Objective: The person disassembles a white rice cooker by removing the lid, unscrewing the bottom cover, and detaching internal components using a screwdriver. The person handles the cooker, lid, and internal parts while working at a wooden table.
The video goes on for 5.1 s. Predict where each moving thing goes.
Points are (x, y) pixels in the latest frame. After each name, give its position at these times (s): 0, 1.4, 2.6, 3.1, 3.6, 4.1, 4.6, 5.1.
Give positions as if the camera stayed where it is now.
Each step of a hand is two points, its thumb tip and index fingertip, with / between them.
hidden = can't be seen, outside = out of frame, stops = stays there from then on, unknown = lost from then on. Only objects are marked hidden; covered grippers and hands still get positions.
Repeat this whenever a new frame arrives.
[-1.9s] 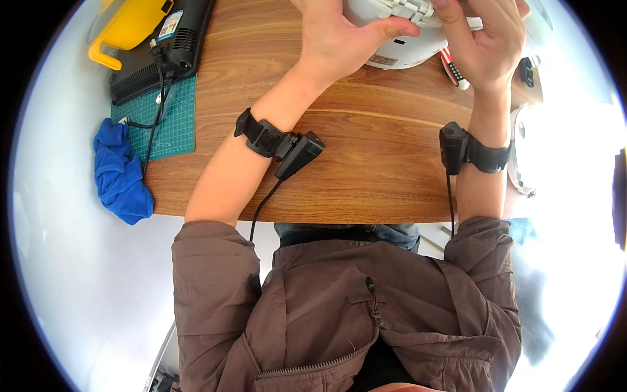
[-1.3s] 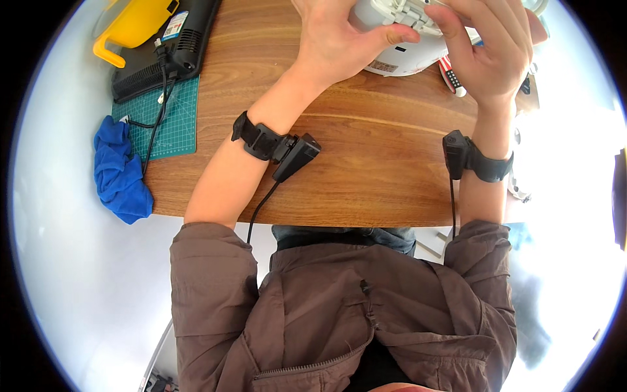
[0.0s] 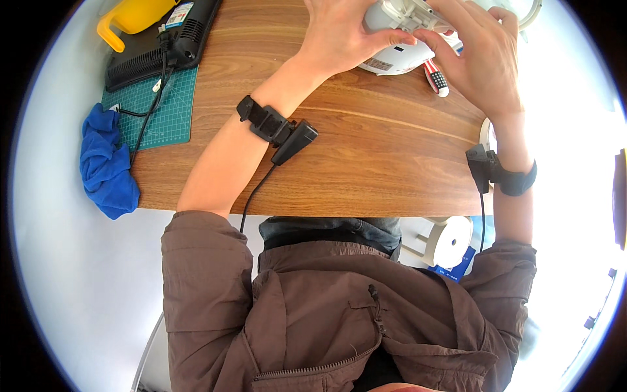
white floral rice cooker body: (402, 35) (402, 38) (401, 35) (403, 24) (414, 11) (410, 9) (410, 12) (415, 7)
white plastic lid ring: (475, 8) (495, 18) (508, 27) (496, 12) (545, 63) (524, 152) (505, 153) (504, 152)
left hand: (416, 40)/outside (417, 41)/outside (413, 38)/outside (405, 37)/outside (406, 25)/outside (399, 31)/outside (398, 29)/outside (409, 40)/outside
right hand: (430, 31)/(442, 18) (430, 26)/(433, 14) (435, 31)/(437, 14) (435, 44)/(422, 22) (471, 95)/(481, 77) (525, 153)/(522, 151) (504, 153)/(504, 151) (429, 83)/(446, 65)

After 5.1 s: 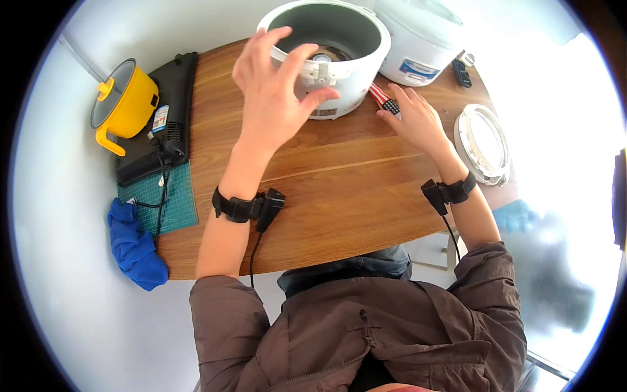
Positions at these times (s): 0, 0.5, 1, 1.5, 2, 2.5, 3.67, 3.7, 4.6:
white floral rice cooker body: (327, 57) (324, 60) (325, 57) (319, 61) (314, 60) (274, 68) (263, 74) stops
American flag screwdriver: (379, 95) (383, 96) (380, 93) (378, 94) (378, 94) (379, 94) (369, 118) stops
left hand: (336, 90)/(317, 51) (304, 95)/(307, 73) (334, 100)/(317, 70) (306, 84)/(296, 76) (312, 79)/(281, 71) (190, 55)/(216, 61) (183, 91)/(209, 69) stops
right hand: (384, 111)/(395, 86) (392, 105)/(390, 96) (389, 100)/(390, 95) (386, 102)/(386, 97) (386, 102)/(386, 96) (387, 101)/(386, 96) (389, 136)/(389, 114) stops

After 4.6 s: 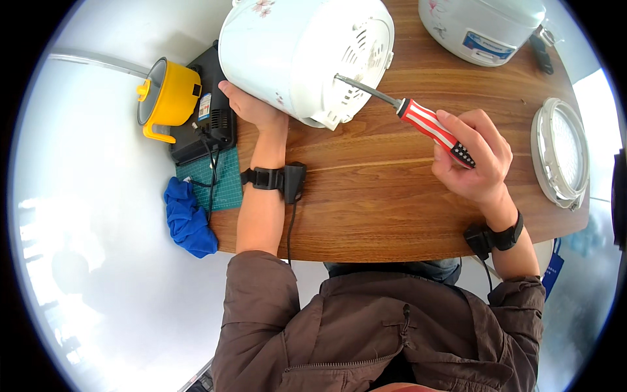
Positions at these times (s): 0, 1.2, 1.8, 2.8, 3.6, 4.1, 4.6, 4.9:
American flag screwdriver: (417, 116) (429, 113) (430, 106) (426, 105) (425, 99) (426, 93) stops
right hand: (444, 139)/(440, 113) (454, 144)/(465, 119) (456, 136)/(462, 109) (452, 141)/(440, 105) (466, 118)/(461, 84) (470, 115)/(468, 83) (473, 108)/(476, 75) (478, 104)/(480, 70)

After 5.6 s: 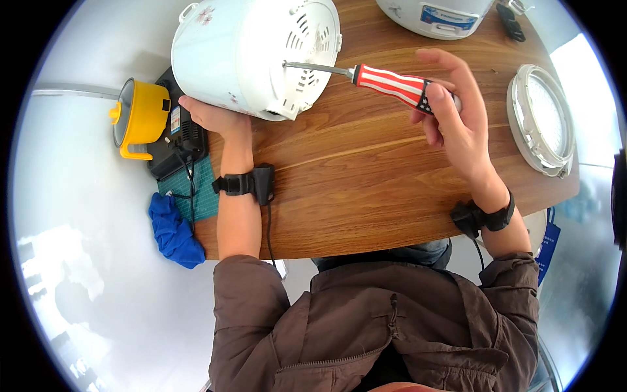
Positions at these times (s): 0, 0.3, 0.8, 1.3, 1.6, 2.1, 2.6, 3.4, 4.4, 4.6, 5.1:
American flag screwdriver: (376, 78) (378, 76) (377, 79) (378, 82) (383, 83) (386, 86) (380, 86) (380, 86) (391, 75) stops
right hand: (421, 97)/(422, 56) (421, 94)/(428, 49) (423, 87)/(414, 54) (415, 90)/(401, 67) (420, 85)/(402, 74) (417, 88)/(399, 80) (412, 92)/(393, 81) (413, 93)/(393, 83) (431, 97)/(437, 59) (432, 92)/(435, 51) (427, 96)/(422, 67)

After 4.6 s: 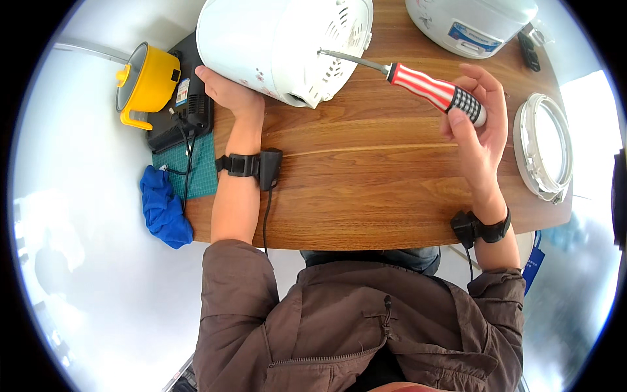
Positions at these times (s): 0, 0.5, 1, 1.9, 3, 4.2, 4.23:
white floral rice cooker body: (284, 42) (284, 43) (276, 41) (311, 47) (271, 46) (254, 26) (254, 26)
American flag screwdriver: (409, 79) (409, 81) (426, 74) (422, 83) (414, 84) (402, 92) (402, 92)
small metal screw: (319, 51) (491, 92) stops
left hand: (195, 71)/(221, 48) (195, 71)/(222, 48) (167, 54)/(208, 48) (236, 40)/(246, 46) (168, 62)/(206, 64) (164, 60)/(198, 62) (163, 60)/(197, 62)
right hand: (454, 103)/(461, 66) (448, 106)/(446, 78) (447, 90)/(443, 78) (431, 97)/(434, 78) (431, 102)/(429, 77) (502, 90)/(502, 91) (503, 94)/(503, 95)

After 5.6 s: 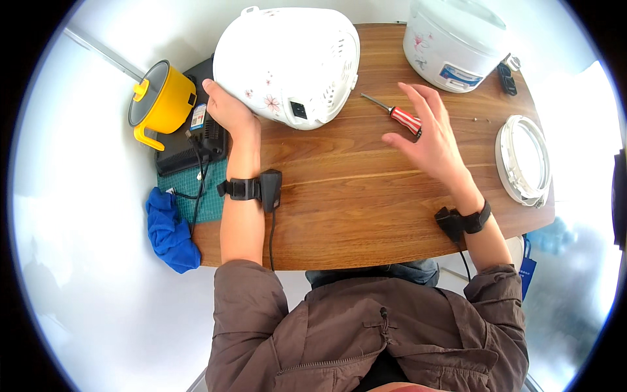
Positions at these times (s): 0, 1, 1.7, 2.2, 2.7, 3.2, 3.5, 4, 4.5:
white floral rice cooker body: (286, 67) (313, 67) (313, 87) (316, 89) (320, 90) (330, 82) (330, 80) (334, 77) (331, 81)
left hand: (204, 84)/(233, 71) (238, 87)/(258, 65) (236, 82)/(260, 65) (236, 79)/(260, 66) (240, 74)/(265, 61) (235, 84)/(237, 75) (331, 122)/(274, 96) (327, 113)/(265, 99) (326, 115)/(264, 105)
right hand: (388, 135)/(403, 86) (318, 124)/(328, 68) (364, 103)/(385, 68) (366, 102)/(390, 66) (368, 107)/(394, 74) (378, 107)/(408, 80) (372, 113)/(406, 87) (372, 111)/(404, 89) (369, 109)/(400, 88)

